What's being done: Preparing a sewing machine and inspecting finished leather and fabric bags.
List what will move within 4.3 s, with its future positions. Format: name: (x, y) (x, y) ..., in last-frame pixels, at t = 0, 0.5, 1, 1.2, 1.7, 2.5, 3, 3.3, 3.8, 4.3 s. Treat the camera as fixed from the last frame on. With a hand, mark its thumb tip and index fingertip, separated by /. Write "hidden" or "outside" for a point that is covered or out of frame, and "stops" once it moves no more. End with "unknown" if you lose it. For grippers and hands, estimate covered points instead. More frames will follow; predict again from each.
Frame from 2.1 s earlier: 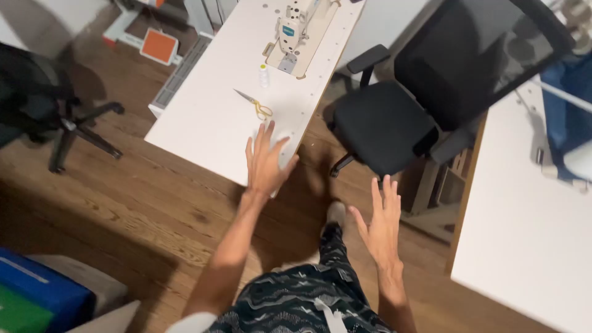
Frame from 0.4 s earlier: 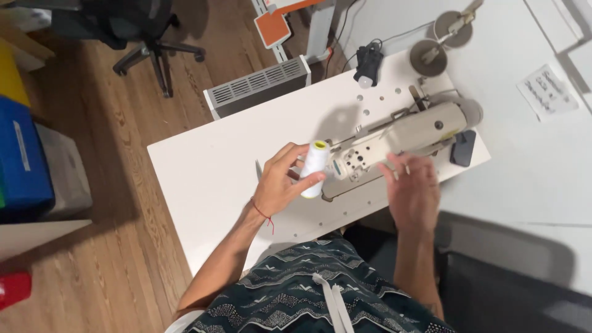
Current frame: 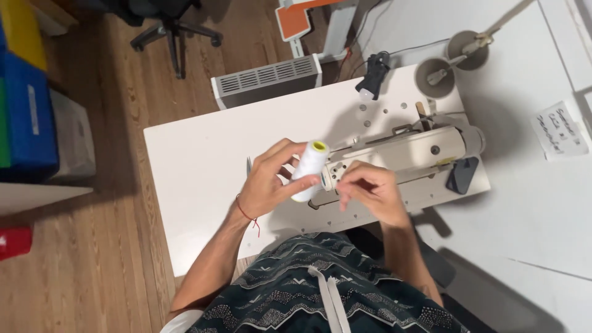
white thread cone with yellow core: (310, 170) (270, 150) (263, 167) (299, 178) (430, 117) (462, 66) (483, 49) stops
left hand: (319, 187)/(317, 151) (286, 160)/(275, 130) (278, 168)/(285, 141) (310, 180)/(321, 151) (422, 140)/(413, 101) (448, 80)/(461, 67) (484, 88)/(483, 87) (466, 81)/(459, 83) (446, 78)/(445, 76) (522, 84)/(530, 75)
right hand: (343, 187)/(339, 186) (388, 225)/(392, 226) (384, 183)/(409, 158) (316, 218)/(320, 179) (395, 155)/(392, 156) (478, 96)/(469, 99) (494, 94)/(503, 88) (506, 94)/(516, 86) (515, 94)/(524, 86) (521, 86)/(534, 79)

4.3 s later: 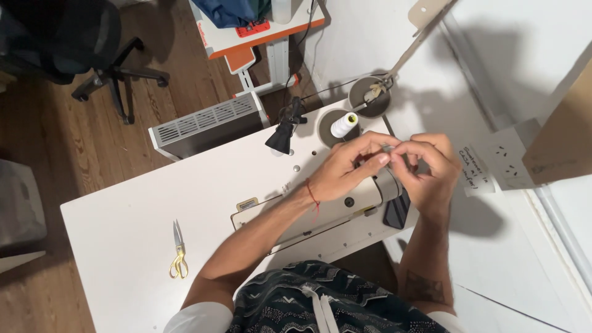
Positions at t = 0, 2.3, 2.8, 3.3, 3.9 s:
left hand: (384, 160)/(395, 146) (421, 82)/(428, 67) (420, 90)/(432, 65) (407, 56)/(415, 39) (402, 35)/(413, 23)

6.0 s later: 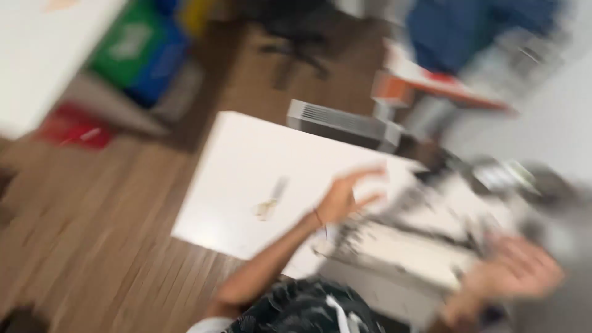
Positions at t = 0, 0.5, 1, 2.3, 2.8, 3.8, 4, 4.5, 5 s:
left hand: (381, 198)/(383, 171) (196, 236)/(181, 225) (318, 230)/(319, 216) (449, 244)/(448, 245) (458, 240)/(453, 238) (420, 229)/(419, 222) (435, 236)/(447, 221) (462, 279)/(482, 251) (457, 264)/(459, 258)

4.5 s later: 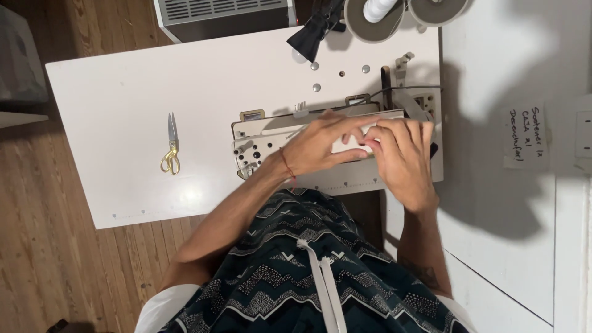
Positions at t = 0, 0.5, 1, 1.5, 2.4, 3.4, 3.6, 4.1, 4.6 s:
left hand: (364, 160)/(377, 119) (354, 146)/(357, 137) (351, 148)/(355, 140) (353, 144)/(357, 144) (351, 151)/(354, 145) (349, 152)/(350, 148) (349, 151)/(350, 147) (349, 154)/(350, 149) (349, 160)/(348, 155)
right hand: (368, 145)/(371, 137) (363, 141)/(368, 134) (362, 141)/(366, 133) (361, 145)/(365, 137) (371, 139)/(364, 139) (369, 142)/(364, 139) (366, 147)/(363, 143) (362, 152)/(362, 146) (363, 153)/(362, 148)

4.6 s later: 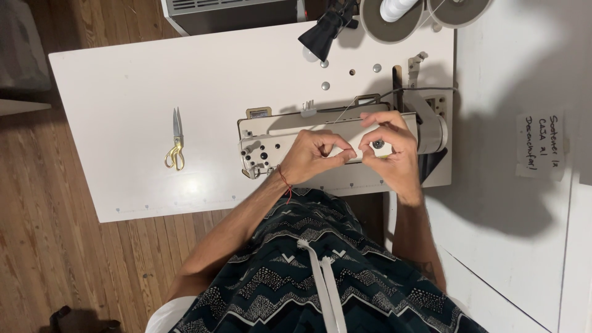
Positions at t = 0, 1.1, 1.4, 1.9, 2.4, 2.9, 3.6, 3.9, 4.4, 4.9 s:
left hand: (349, 157)/(349, 151) (345, 153)/(345, 148) (347, 157)/(349, 148) (344, 154)/(345, 145) (343, 145)/(341, 137) (345, 149)/(345, 141) (345, 148)/(345, 139) (342, 147)/(339, 141) (338, 151)/(337, 144) (335, 150)/(335, 143)
right hand: (363, 150)/(362, 145) (355, 153)/(356, 144) (360, 153)/(363, 146) (367, 141)/(371, 139) (352, 144)/(357, 139) (353, 141)/(355, 137) (357, 140)/(356, 138) (353, 148)/(354, 139) (345, 146)/(348, 141) (349, 153)/(354, 141)

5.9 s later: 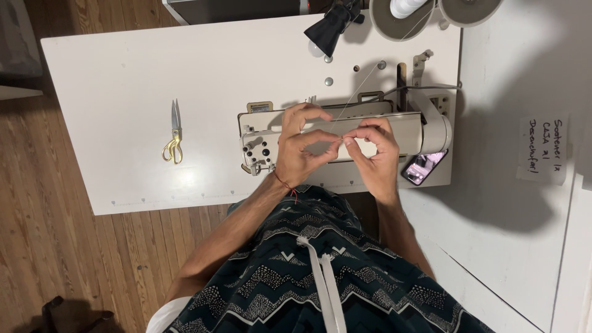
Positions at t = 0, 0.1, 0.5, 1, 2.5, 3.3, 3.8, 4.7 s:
left hand: (336, 146)/(335, 139) (336, 147)/(335, 140) (334, 148)/(335, 140) (336, 147)/(335, 140) (333, 136)/(331, 135) (321, 134)/(321, 128) (348, 146)/(348, 129) (338, 140)/(336, 131)
right hand: (346, 141)/(349, 134) (346, 140)/(348, 134) (343, 142)/(349, 135) (344, 143)/(348, 135) (355, 134)/(350, 132) (360, 129)/(359, 128) (356, 133)/(356, 131) (351, 170)/(353, 171)

